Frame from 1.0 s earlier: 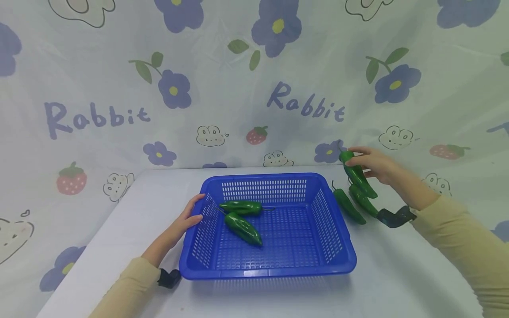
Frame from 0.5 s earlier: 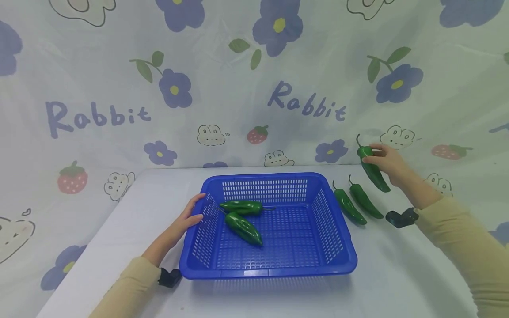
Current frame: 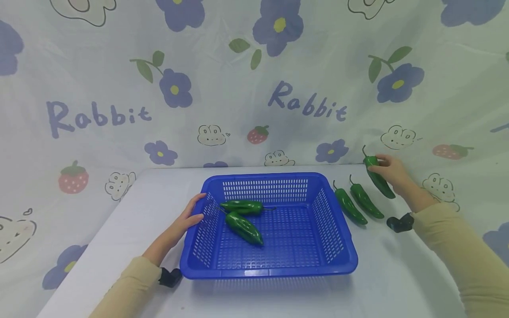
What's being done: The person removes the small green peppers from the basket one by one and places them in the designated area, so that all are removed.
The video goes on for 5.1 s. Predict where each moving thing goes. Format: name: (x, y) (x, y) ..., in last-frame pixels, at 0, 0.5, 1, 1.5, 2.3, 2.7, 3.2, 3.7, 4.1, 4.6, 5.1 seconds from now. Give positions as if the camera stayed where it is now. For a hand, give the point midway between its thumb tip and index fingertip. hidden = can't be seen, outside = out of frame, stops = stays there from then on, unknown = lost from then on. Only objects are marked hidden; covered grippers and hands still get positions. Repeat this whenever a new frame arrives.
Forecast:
small green pepper: (379, 178) (377, 185) (376, 192) (374, 197) (372, 200) (372, 201) (367, 198) stops
right hand: (367, 161) (365, 171) (365, 178) (363, 185) (362, 189) (362, 187) (370, 174) (365, 155) (343, 150) (305, 157) (265, 180)

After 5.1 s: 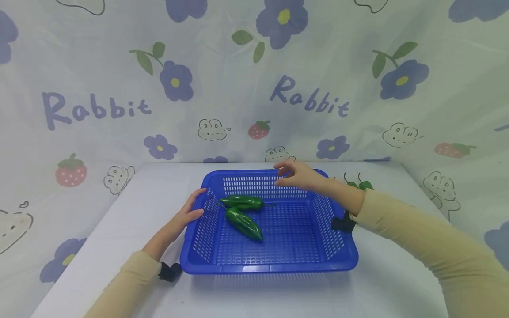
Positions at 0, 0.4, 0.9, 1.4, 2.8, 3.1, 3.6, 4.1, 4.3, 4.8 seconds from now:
plump green pepper: (244, 223) (244, 223) (244, 223) (243, 225) (253, 218) (260, 214) (274, 203) (292, 200) (304, 199) (333, 201)
right hand: (267, 176) (247, 195) (235, 216) (230, 220) (240, 216) (247, 210) (260, 200) (280, 194) (291, 192) (323, 191)

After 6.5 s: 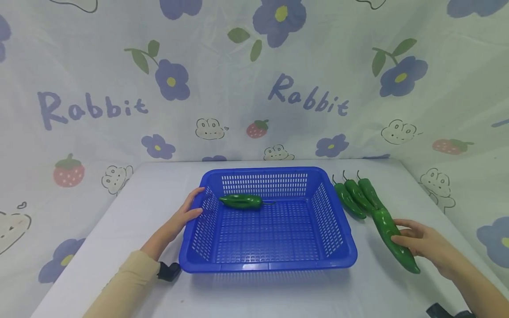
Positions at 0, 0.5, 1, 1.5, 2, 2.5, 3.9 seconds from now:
plump green pepper: (394, 240) (387, 248) (384, 246) (380, 243) (378, 243) (374, 245) (374, 245)
right hand: (388, 232) (379, 239) (376, 238) (373, 235) (371, 233) (374, 226) (343, 179)

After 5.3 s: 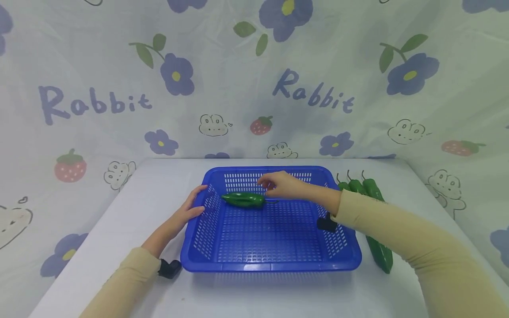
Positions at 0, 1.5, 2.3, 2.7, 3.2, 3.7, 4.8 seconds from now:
green pepper with long stem: (244, 201) (242, 200) (245, 211) (253, 221) (258, 225) (263, 227) (274, 229)
right hand: (253, 191) (239, 200) (239, 204) (241, 213) (242, 216) (245, 220) (252, 226)

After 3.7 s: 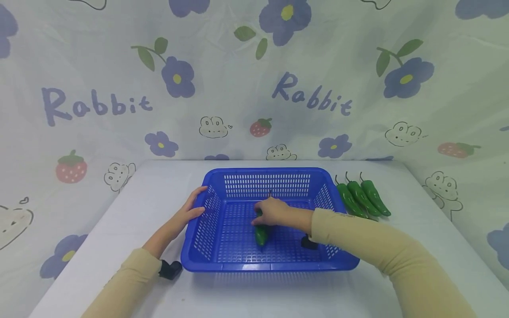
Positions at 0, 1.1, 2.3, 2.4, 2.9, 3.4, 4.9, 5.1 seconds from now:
green pepper with long stem: (262, 228) (273, 229) (273, 205) (273, 203) (284, 187) (305, 181) (400, 221) (401, 232)
right hand: (245, 220) (252, 226) (258, 199) (259, 196) (274, 180) (299, 171) (395, 211) (395, 219)

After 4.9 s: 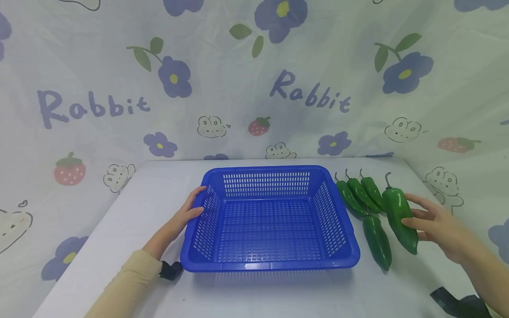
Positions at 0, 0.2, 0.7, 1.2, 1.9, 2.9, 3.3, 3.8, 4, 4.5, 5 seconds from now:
small green pepper: (373, 193) (373, 193) (373, 193) (373, 193) (373, 193) (373, 193) (373, 194) (374, 194) (374, 193) (374, 182) (374, 182)
green pepper with long stem: (400, 218) (401, 228) (400, 241) (397, 241) stops
right hand: (395, 208) (395, 216) (395, 232) (391, 231) (389, 227) (386, 206) (381, 204) (376, 208) (373, 201) (340, 188) unknown

